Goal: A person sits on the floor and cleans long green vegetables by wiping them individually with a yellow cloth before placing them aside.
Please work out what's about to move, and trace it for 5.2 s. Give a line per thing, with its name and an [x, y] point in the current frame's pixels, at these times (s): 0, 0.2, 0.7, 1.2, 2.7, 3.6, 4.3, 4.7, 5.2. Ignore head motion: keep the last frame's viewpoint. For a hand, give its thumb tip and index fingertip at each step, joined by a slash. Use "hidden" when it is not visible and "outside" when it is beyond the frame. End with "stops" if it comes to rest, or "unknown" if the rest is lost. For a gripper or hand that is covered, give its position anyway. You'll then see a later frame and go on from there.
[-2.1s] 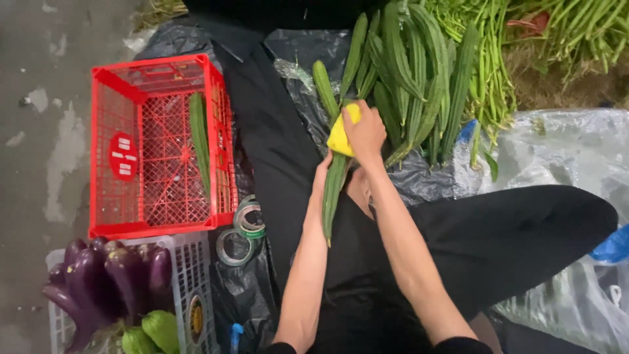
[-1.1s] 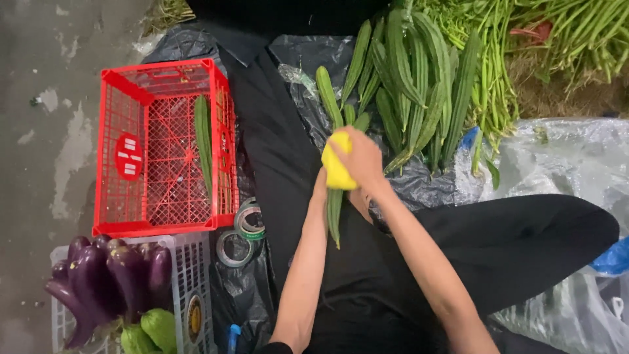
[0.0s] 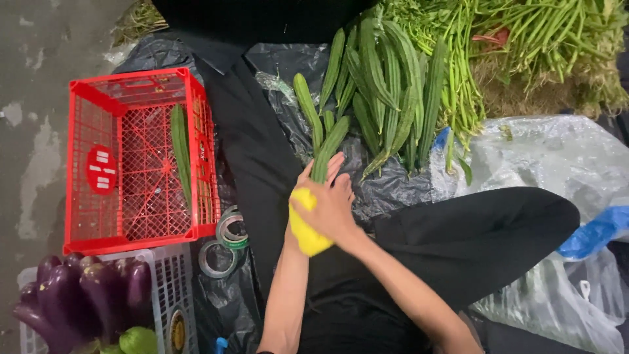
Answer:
yellow cloth: [308, 222] [313, 228] [316, 155] [320, 158] [301, 223] [310, 179] [306, 184] [313, 168] [312, 223]
long green ridged gourd: [317, 181] [317, 183] [316, 184] [317, 186] [318, 177] [314, 175] [315, 172] [316, 173] [308, 164]
left hand: [313, 160]/[336, 155] [315, 162]/[336, 155] [309, 160]/[317, 163] [308, 165]/[318, 165] [307, 166]/[316, 170] [312, 159]/[320, 169] [313, 159]/[323, 169] [317, 160]/[326, 171] [294, 150]/[316, 176]
right hand: [298, 197]/[304, 184] [298, 207]/[300, 186] [299, 152]/[313, 134] [311, 159]/[322, 141] [297, 233]/[291, 208] [300, 174]/[313, 155] [298, 180]/[304, 161] [300, 163]/[310, 145] [297, 222]/[302, 191]

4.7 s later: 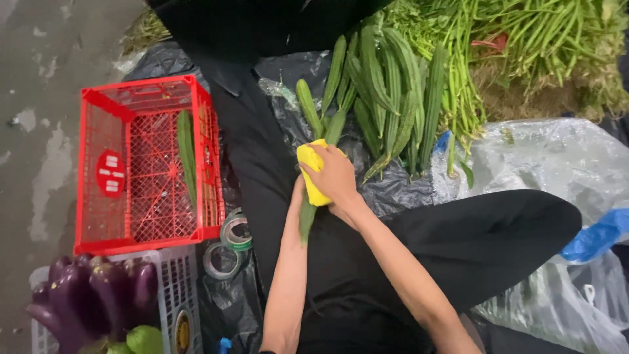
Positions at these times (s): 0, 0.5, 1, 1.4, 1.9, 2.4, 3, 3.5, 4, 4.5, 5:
yellow cloth: [313, 171] [311, 224] [325, 154] [310, 238] [325, 134] [315, 172] [316, 185] [333, 128] [325, 206] [339, 137] [329, 159]
left hand: [317, 164]/[326, 175] [295, 154]/[316, 179] [311, 168]/[319, 168] [294, 163]/[307, 169] [309, 163]/[319, 172] [313, 167]/[322, 173] [317, 154]/[331, 166] [313, 162]/[330, 177] [310, 161]/[319, 163] [309, 156]/[314, 149] [306, 162]/[316, 169]
right hand: [300, 166]/[310, 149] [297, 223]/[301, 193] [314, 156]/[326, 136] [300, 246]/[305, 218] [319, 136]/[320, 114] [305, 168]/[321, 150] [308, 184]/[314, 160] [326, 119]/[337, 96] [311, 200]/[322, 175] [327, 132]/[363, 96] [317, 162]/[320, 141]

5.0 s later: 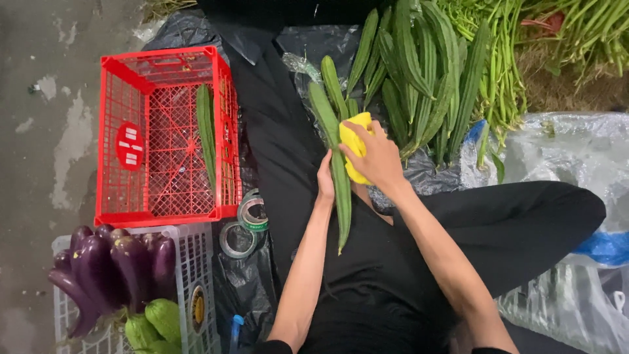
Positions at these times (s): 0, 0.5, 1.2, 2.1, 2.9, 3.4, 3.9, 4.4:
yellow cloth: [355, 146] [354, 123] [326, 237] [314, 214] [339, 167] [335, 180] [347, 170] [350, 170]
left hand: [328, 146]/[339, 155] [318, 150]/[340, 143] [338, 151]/[350, 143] [344, 148]/[354, 137] [335, 142]/[351, 129] [326, 148]/[339, 139] [319, 151]/[332, 146] [322, 153]/[332, 152]
right hand: [342, 148]/[346, 126] [348, 138]/[354, 118] [325, 245]/[321, 226] [309, 233]/[305, 211] [337, 177]/[341, 153] [335, 187]/[336, 163] [334, 171]/[344, 145] [338, 170]/[347, 145]

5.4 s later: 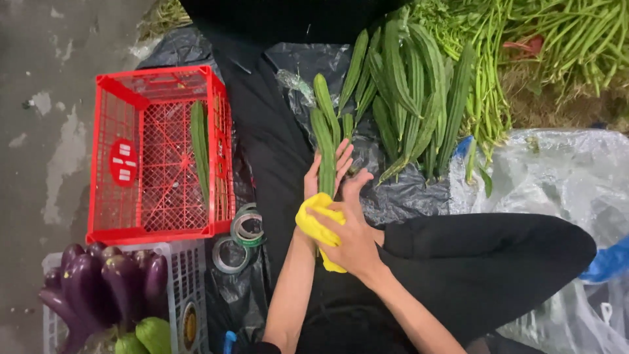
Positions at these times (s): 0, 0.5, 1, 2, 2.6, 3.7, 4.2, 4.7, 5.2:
yellow cloth: [320, 226] [333, 163] [324, 232] [332, 206] [339, 164] [340, 169] [346, 119] [347, 160] [342, 221]
long green ridged gourd: [327, 179] [332, 178] [340, 176] [337, 175] [338, 172] [337, 174] [346, 182] [343, 194] [332, 180]
left hand: [321, 154]/[325, 136] [323, 166]/[330, 163] [337, 155]/[342, 141] [326, 158]/[352, 156] [333, 163]/[339, 165] [328, 156]/[340, 159] [356, 168]/[350, 161] [338, 174]/[351, 174] [324, 162]/[335, 154]
right hand: [314, 230]/[310, 208] [323, 164]/[333, 149] [313, 239]/[322, 212] [321, 197]/[342, 178] [331, 155]/[349, 141] [329, 162]/[341, 148] [335, 110]/[349, 95] [337, 147]/[353, 137] [335, 212]/[345, 191]

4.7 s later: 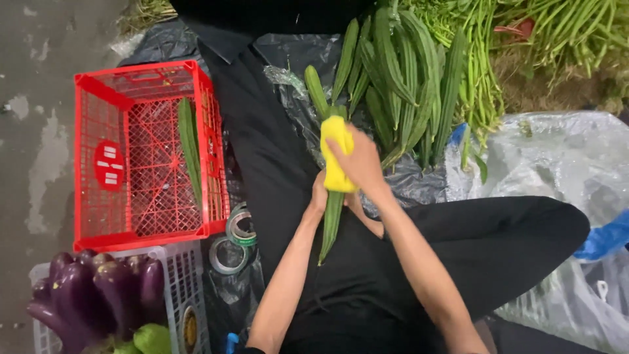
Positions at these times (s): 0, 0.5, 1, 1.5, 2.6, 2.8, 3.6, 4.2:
yellow cloth: [337, 153] [336, 215] [353, 199] [360, 197] [355, 199] [355, 199] [362, 205] [348, 210]
long green ridged gourd: [335, 187] [323, 173] [298, 163] [165, 129] [169, 160] [176, 164] stops
curved green ridged gourd: [387, 59] [387, 59] [387, 59] [387, 59] [387, 59] [387, 59] [393, 60] [379, 85]
left hand: [329, 167]/[342, 167] [315, 156]/[325, 147] [310, 152]/[296, 134] [187, 144]/[149, 113] [201, 111]/[175, 99] [281, 94]/[271, 78] [409, 87]/[389, 89] [361, 166]/[365, 153]
right hand: [327, 140]/[342, 130] [328, 207]/[337, 184] [353, 186]/[358, 172] [359, 189]/[358, 179] [350, 185]/[356, 181] [355, 191]/[355, 177] [359, 187]/[354, 181] [338, 201]/[346, 185]

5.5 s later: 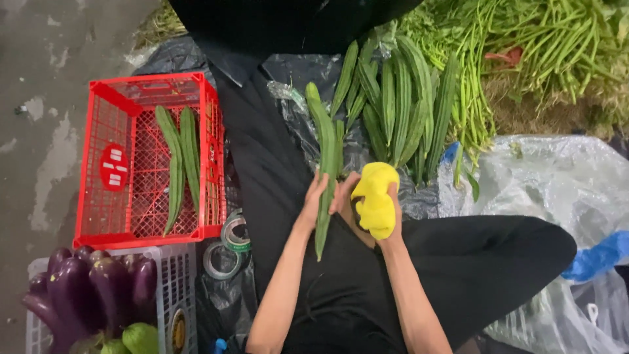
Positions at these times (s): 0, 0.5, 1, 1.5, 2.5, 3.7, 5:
yellow cloth: [376, 199] [324, 221] [328, 179] [316, 219] [342, 220] [347, 161] [333, 200]
curved green ridged gourd: [328, 172] [329, 181] [328, 182] [320, 184] [330, 163] [337, 173] [337, 169]
left hand: [325, 170]/[335, 186] [320, 174]/[341, 169] [326, 185]/[335, 184] [323, 182]/[334, 182] [340, 158]/[333, 160] [332, 170]/[345, 167] [330, 166]/[354, 159]
right hand: [382, 184]/[378, 183] [307, 228]/[319, 199] [320, 170]/[335, 152] [305, 213]/[313, 184] [330, 214]/[343, 187] [342, 174]/[341, 141] [324, 202]/[334, 173]

